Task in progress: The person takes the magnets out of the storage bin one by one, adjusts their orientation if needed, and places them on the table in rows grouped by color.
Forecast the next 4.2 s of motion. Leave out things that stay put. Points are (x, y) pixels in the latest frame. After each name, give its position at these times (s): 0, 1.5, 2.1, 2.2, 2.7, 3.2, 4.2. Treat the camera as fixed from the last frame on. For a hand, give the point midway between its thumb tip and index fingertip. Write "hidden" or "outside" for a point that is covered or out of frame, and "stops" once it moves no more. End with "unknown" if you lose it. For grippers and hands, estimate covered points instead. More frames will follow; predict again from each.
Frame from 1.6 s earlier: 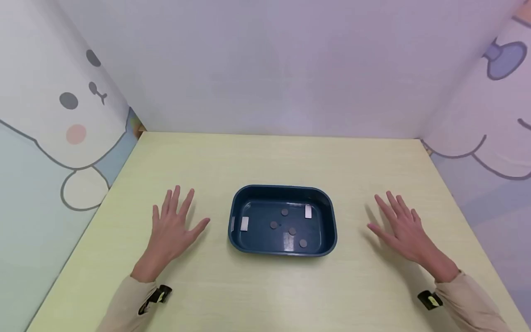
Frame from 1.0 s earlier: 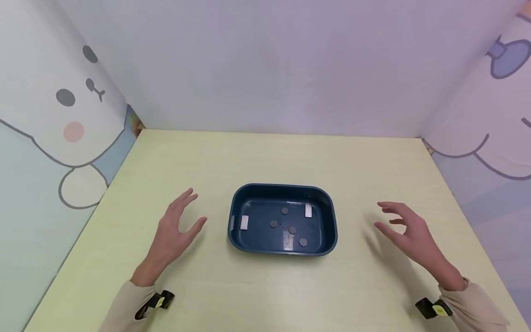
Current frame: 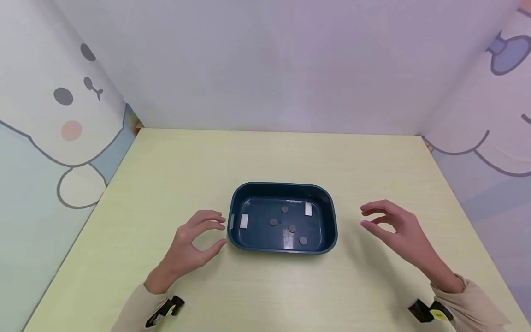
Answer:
left hand: (224, 239) (238, 253) stops
right hand: (365, 219) (332, 227) (319, 234) (317, 235) (308, 237) (302, 240) (301, 243)

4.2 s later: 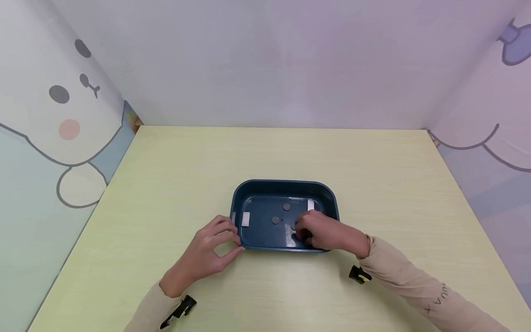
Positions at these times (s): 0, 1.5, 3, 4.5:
round dark gray magnet: hidden (303, 236) (322, 234) (340, 216)
right hand: (304, 242) (303, 242) (323, 240) (342, 221)

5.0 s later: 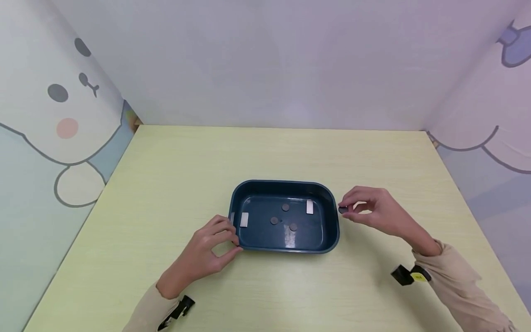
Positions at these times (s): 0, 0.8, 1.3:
round dark gray magnet: (343, 209) (347, 203) (348, 200)
right hand: (346, 213) (349, 207) (351, 203)

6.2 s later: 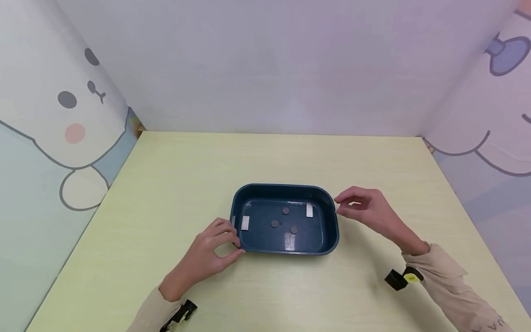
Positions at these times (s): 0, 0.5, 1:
right hand: (340, 207) (332, 209) (324, 210)

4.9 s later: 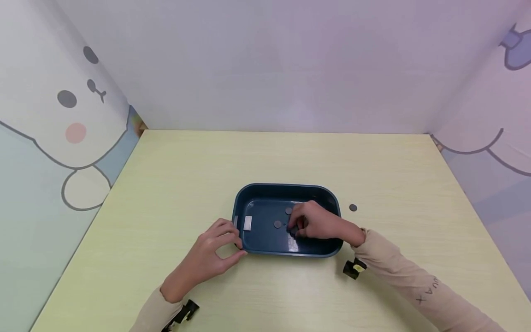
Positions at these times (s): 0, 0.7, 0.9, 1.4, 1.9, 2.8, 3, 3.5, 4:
round dark gray magnet: (294, 231) (298, 226) (299, 226) (305, 225) (315, 223) (329, 219) (332, 218) (339, 218) (347, 215)
right hand: (293, 235) (297, 231) (298, 232) (305, 231) (315, 229) (329, 225) (332, 224) (340, 223) (349, 219)

